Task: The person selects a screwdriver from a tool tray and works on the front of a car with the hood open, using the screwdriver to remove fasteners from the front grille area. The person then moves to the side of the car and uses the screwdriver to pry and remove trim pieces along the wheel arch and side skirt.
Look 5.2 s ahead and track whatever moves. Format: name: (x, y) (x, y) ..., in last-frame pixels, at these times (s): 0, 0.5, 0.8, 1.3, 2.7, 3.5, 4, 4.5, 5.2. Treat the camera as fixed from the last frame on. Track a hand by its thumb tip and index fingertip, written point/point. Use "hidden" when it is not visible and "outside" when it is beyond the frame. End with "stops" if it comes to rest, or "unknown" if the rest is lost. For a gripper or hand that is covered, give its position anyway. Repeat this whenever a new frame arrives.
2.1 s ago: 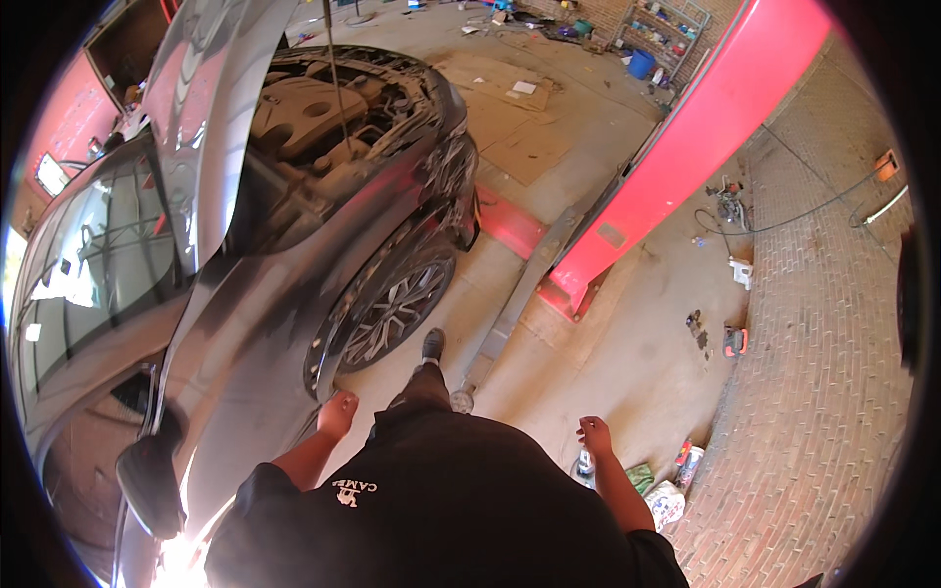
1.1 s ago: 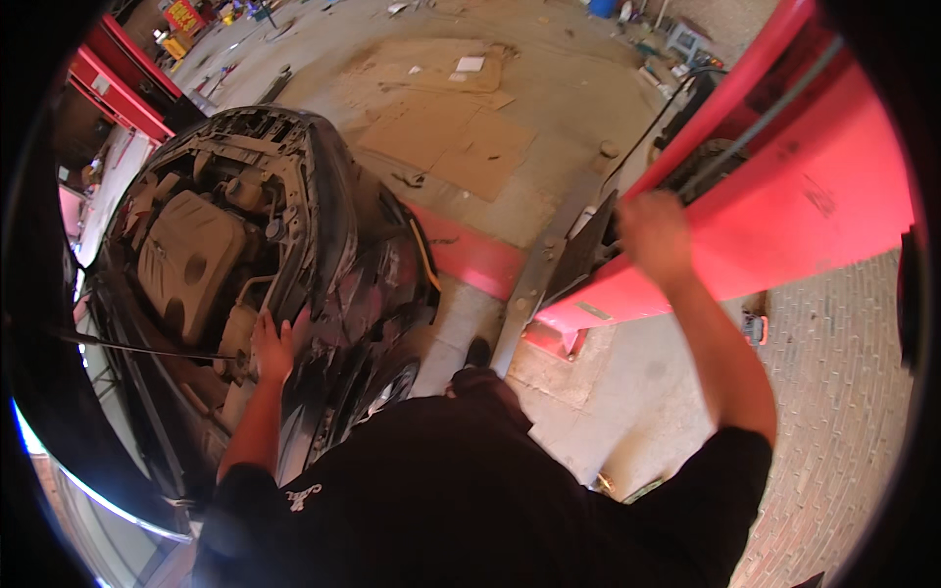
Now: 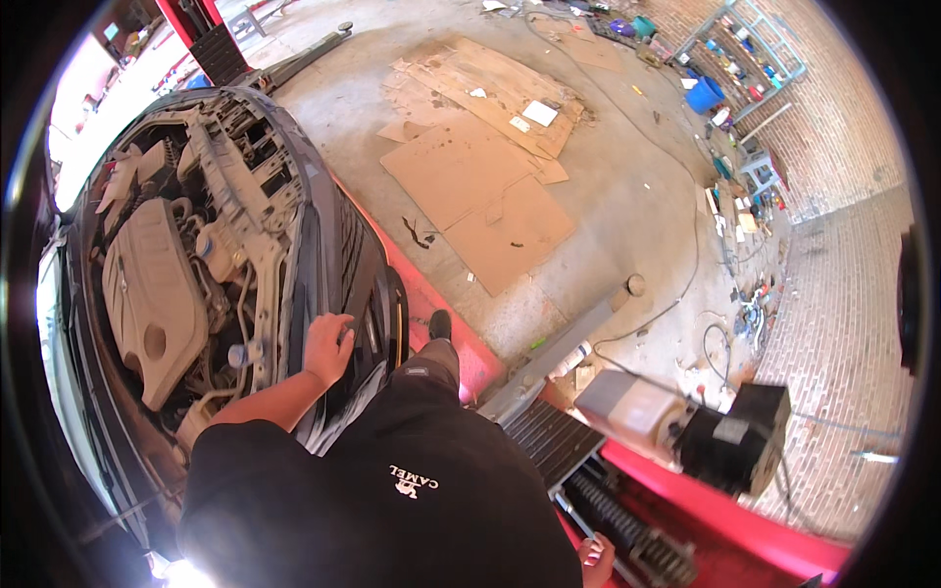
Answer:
orange and black screwdriver: hidden hidden hidden hidden (115, 182) (362, 173) (495, 248) (493, 383) (369, 502)
left hand: (351, 331)/(351, 317) (341, 207)/(337, 197) (313, 209)/(304, 204) (318, 207)/(311, 209) (446, 135)/(454, 143) (352, 133)/(335, 154) (494, 223)/(496, 225) (482, 407)/(484, 400) (349, 565)/(348, 561)
right hand: (582, 535)/(592, 530) (646, 311)/(648, 309) (610, 143)/(610, 142) (443, 27)/(442, 27) (121, 184)/(125, 188) (308, 110)/(308, 102) (374, 226)/(374, 211) (387, 369)/(387, 356) (342, 550)/(346, 544)

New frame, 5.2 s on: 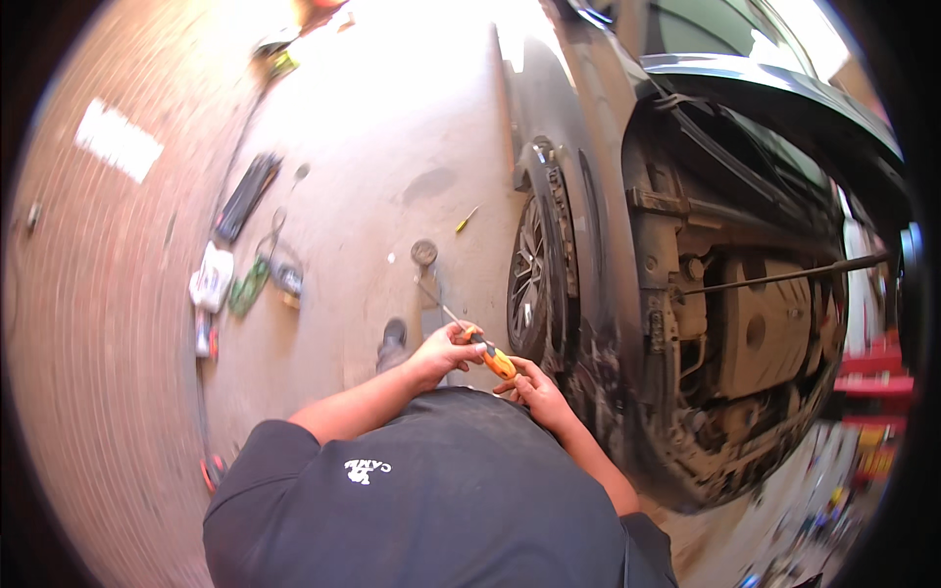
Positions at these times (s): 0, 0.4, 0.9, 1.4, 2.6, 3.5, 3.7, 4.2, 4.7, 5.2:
orange and black screwdriver: (478, 341) (441, 298) (425, 209) (427, 178) (486, 226) (537, 217) stops
left hand: (481, 347)/(479, 336) (421, 261)/(428, 264) (391, 172)/(398, 181) (435, 106)/(432, 118) (506, 187)/(507, 195) (530, 187)/(534, 192) stops
right hand: (512, 375)/(503, 361) (425, 275)/(432, 277) (436, 176)/(438, 184) (447, 141)/(437, 147) (496, 220)/(488, 223) (525, 221)/(530, 222) (525, 220)/(530, 222) (526, 221)/(529, 222) (532, 218)/(529, 220) (532, 216)/(535, 218)

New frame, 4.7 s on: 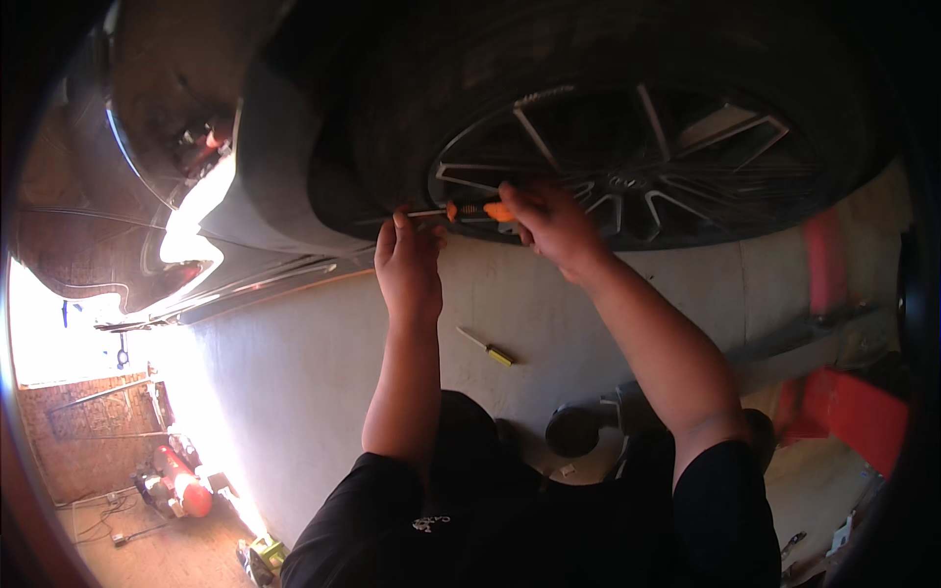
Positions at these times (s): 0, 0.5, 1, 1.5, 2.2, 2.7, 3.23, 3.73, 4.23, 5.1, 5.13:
left hand: (395, 214)/(410, 202) (393, 210)/(406, 199) (392, 211)/(405, 198) (395, 206)/(413, 200) (451, 201)/(460, 203) (455, 194)/(465, 197) (460, 190)/(467, 186) stops
right hand: (496, 190)/(496, 206) (489, 193)/(487, 187) (492, 182)/(496, 193) (502, 188)/(511, 186) (509, 195)/(513, 182) (502, 178)/(506, 185) (511, 191)/(520, 172) (517, 183)/(514, 178) (515, 184)/(518, 179) stops

